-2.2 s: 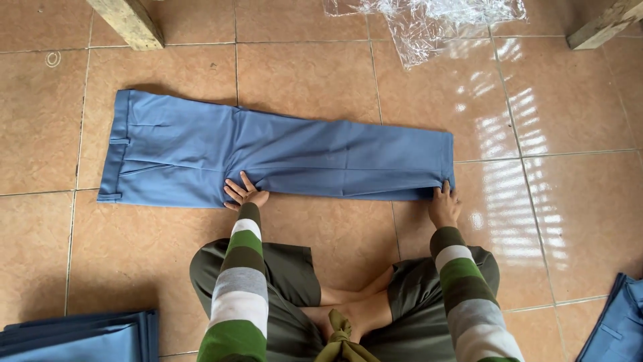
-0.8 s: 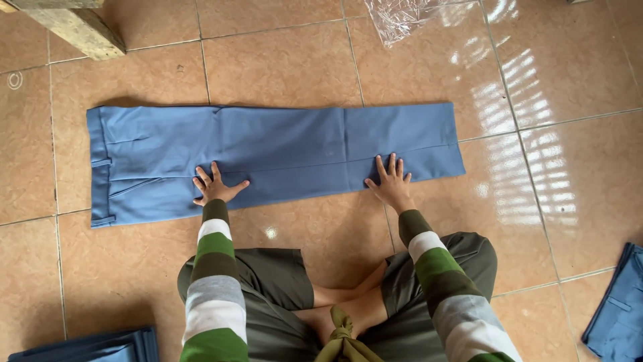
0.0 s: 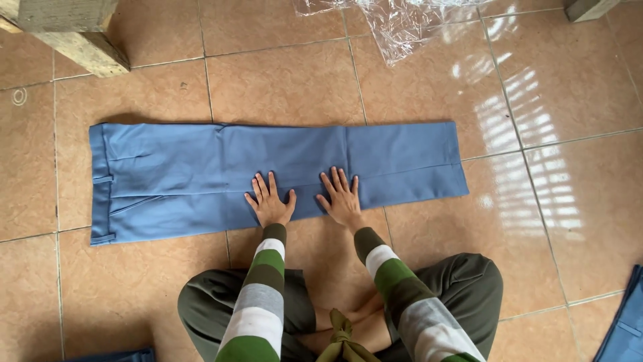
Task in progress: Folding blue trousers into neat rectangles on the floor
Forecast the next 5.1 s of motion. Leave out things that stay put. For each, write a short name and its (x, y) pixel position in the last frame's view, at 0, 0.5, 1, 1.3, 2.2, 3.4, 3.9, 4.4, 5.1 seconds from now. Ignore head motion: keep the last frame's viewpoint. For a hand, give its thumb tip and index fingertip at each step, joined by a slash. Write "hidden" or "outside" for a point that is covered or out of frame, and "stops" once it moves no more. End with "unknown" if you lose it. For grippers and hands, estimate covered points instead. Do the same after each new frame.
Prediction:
blue trousers: (276, 176) (285, 176) (290, 175) (293, 175) (289, 175) (288, 174) (289, 176) (258, 180) (274, 181)
right hand: (318, 195)/(322, 173) (416, 175)/(432, 158) (369, 172)/(379, 153) (314, 189)/(313, 169) (374, 154)/(385, 136) (431, 159)/(464, 158) (448, 150)/(463, 152) (356, 183)/(366, 169) (373, 179)/(385, 165)

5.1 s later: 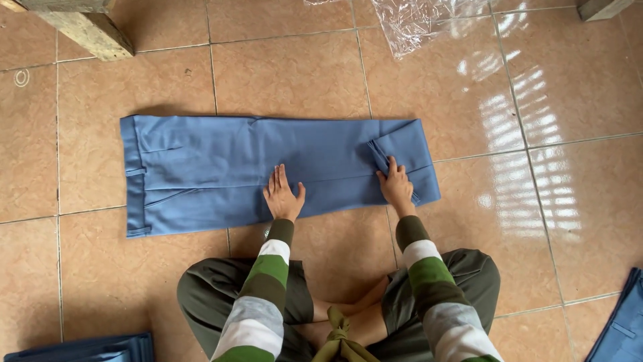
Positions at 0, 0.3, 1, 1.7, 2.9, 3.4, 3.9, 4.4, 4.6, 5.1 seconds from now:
blue trousers: (279, 169) (324, 169) (316, 169) (302, 166) (308, 170) stops
left hand: (300, 184)/(282, 164) (291, 188)/(282, 173) (295, 193)/(288, 173) (293, 193)/(285, 172) (334, 195)/(331, 171) stops
right hand: (378, 172)/(391, 158) (422, 170)/(435, 158) (368, 167)/(377, 160) (312, 159)/(323, 153) (387, 170)/(398, 151) (371, 163)/(383, 141) (373, 164)/(378, 146) (368, 173)/(380, 153) (343, 188)/(344, 167) (420, 169)/(439, 166)

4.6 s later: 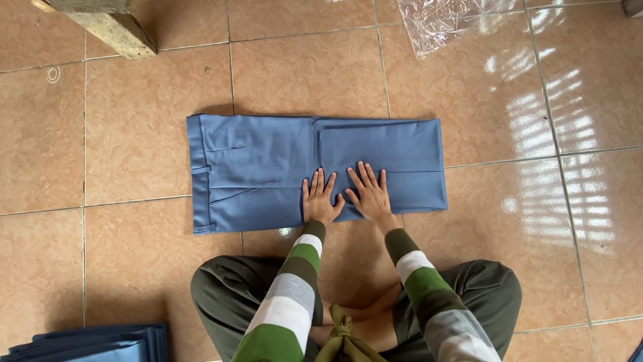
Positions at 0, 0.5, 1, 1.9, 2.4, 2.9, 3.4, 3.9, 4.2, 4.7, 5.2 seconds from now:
blue trousers: (315, 172) (314, 171) (305, 172) (400, 168) (371, 165) (350, 162) (341, 162) (347, 162) (349, 160) stops
left hand: (338, 194)/(335, 171) (338, 194)/(333, 172) (336, 196)/(332, 172) (309, 178)/(298, 162) (310, 180)/(301, 163) (300, 171)/(301, 158) (293, 163)/(289, 158) (306, 171)/(292, 143) (330, 170)/(318, 150) (332, 170)/(316, 148) (330, 168)/(315, 146)
right hand: (347, 189)/(349, 168) (427, 172)/(447, 170) (414, 184)/(418, 189) (524, 179)/(531, 179) (425, 142)/(438, 138) (323, 159)/(332, 153) (287, 197)/(291, 166) (331, 179)/(338, 158) (346, 176)/(351, 157) (395, 152)/(414, 141) (328, 154)/(325, 134)

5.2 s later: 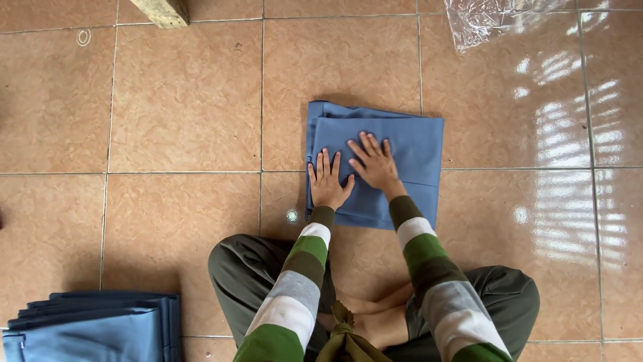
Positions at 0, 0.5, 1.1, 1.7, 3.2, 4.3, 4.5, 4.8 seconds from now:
left hand: (352, 176)/(338, 152) (355, 178)/(340, 152) (368, 190)/(351, 165) (367, 203)/(352, 178) (354, 177)/(341, 158) (356, 171)/(334, 141) (351, 167)/(319, 136) (370, 161)/(343, 122)
right hand: (351, 162)/(350, 141) (412, 145)/(427, 125) (402, 194)/(425, 210) (408, 186)/(424, 177) (358, 172)/(370, 150) (390, 163)/(409, 143) (408, 163)/(424, 146) (387, 146)/(405, 127)

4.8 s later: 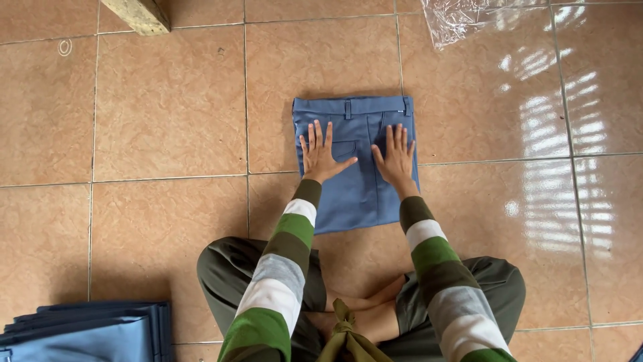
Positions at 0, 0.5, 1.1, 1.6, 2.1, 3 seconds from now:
blue trousers: (356, 162) (358, 165) (361, 173) (369, 180) (350, 165) (122, 321)
left hand: (356, 160)/(328, 122) (331, 153)/(293, 135) (334, 166)/(324, 174) (342, 162)/(331, 163) (304, 158)/(298, 154) outside
right hand: (372, 145)/(389, 125) (397, 149)/(405, 136) (385, 166)/(405, 163) (409, 163)/(409, 165) (390, 146)/(401, 141) (138, 278)/(145, 250)

